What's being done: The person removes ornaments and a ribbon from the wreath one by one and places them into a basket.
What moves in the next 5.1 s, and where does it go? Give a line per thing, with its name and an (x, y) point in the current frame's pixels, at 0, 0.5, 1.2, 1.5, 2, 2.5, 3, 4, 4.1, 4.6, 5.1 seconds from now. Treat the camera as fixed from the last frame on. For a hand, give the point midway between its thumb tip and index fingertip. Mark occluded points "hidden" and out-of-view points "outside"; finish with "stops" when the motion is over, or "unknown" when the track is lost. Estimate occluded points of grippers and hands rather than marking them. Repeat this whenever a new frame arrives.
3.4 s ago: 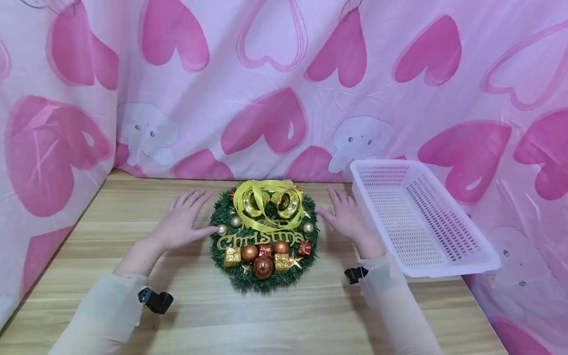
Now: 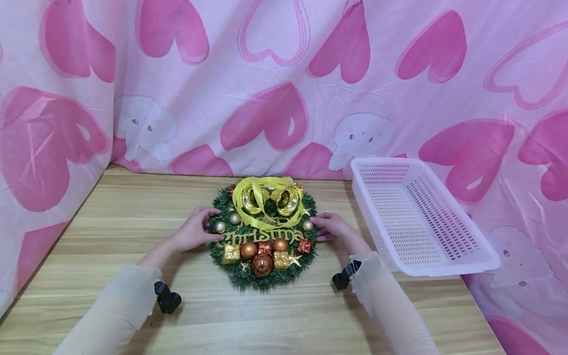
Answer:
small gold ball ornament: (307, 226) (307, 226) (307, 226) (307, 226) (308, 226) (310, 221) (310, 216) (327, 191) (332, 188) (363, 177) (383, 179)
right hand: (313, 221) (319, 208) (313, 218) (309, 224) (307, 228) (309, 225) (309, 219) (326, 192) (331, 190) (363, 176) (384, 178)

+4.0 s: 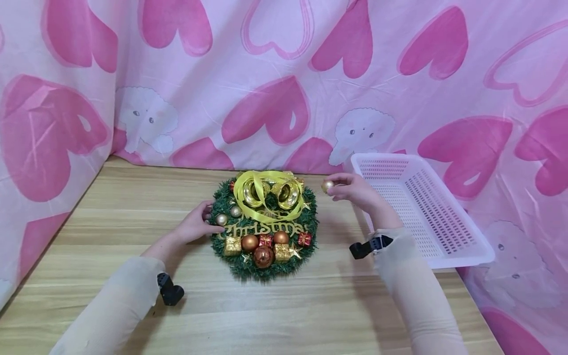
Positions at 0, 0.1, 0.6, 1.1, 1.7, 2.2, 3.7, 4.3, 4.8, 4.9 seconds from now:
small gold ball ornament: (328, 185) (333, 183) (364, 172) (383, 175) (393, 182) (396, 188) (386, 214) stops
right hand: (327, 187) (332, 185) (364, 171) (384, 173) (395, 180) (397, 186) (396, 187) (359, 177) (317, 205) (310, 211)

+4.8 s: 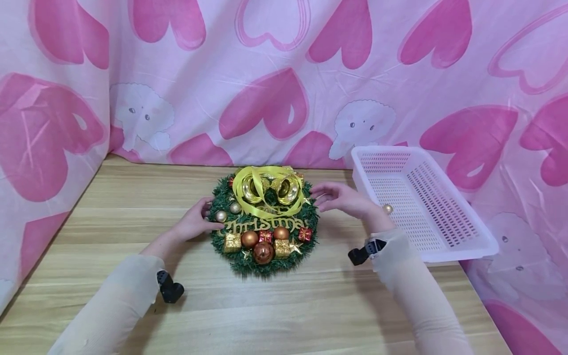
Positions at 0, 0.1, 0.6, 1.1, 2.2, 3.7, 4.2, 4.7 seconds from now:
matte orange ball ornament: (281, 234) (281, 234) (281, 234) (281, 234) (282, 228) (303, 202) (316, 186) (338, 173)
right hand: (317, 200) (310, 206) (292, 223) (283, 233) (282, 231) (303, 204) (318, 188) (338, 175)

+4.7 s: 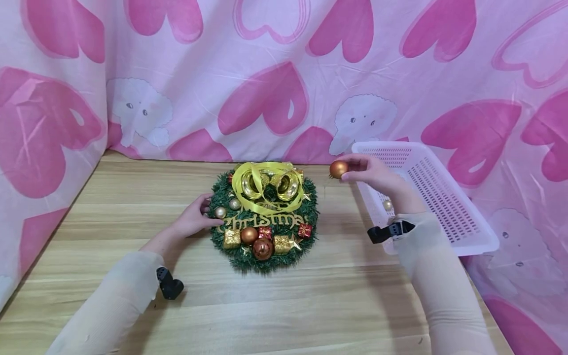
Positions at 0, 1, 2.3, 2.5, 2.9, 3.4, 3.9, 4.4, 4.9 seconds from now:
matte orange ball ornament: (338, 170) (391, 158) (399, 183) (398, 184) (396, 186) hidden hidden hidden hidden
right hand: (338, 171) (390, 158) (400, 185) (400, 187) (399, 189) (399, 185) (383, 171) (350, 169) (314, 195)

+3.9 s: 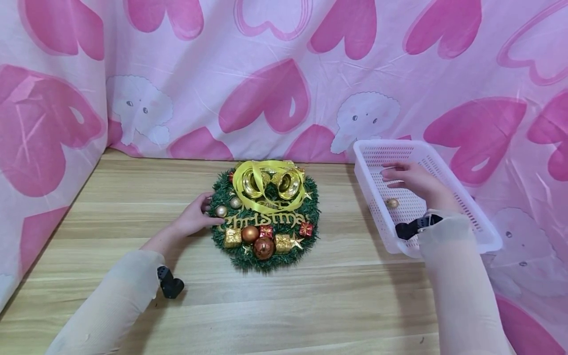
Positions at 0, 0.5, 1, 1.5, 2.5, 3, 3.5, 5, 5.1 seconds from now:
large shiny copper ball ornament: (264, 248) (264, 248) (264, 248) (264, 248) (264, 248) (263, 248) (262, 247) (284, 211) (286, 208)
right hand: (385, 169) (352, 167) (316, 194) (284, 222) (264, 246) (262, 251) (262, 251) (284, 213) (286, 210)

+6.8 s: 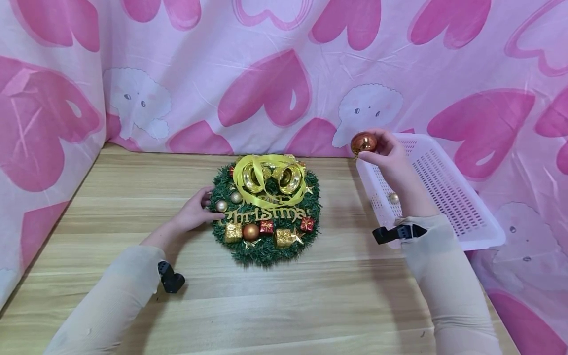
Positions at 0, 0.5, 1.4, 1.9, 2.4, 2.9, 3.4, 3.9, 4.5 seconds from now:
large shiny copper ball ornament: (364, 145) (390, 139) (415, 150) (411, 163) (409, 166) (374, 165) stops
right hand: (363, 143) (389, 138) (412, 144) (407, 158) (406, 164) (406, 164) (374, 152) (329, 166) (280, 200)

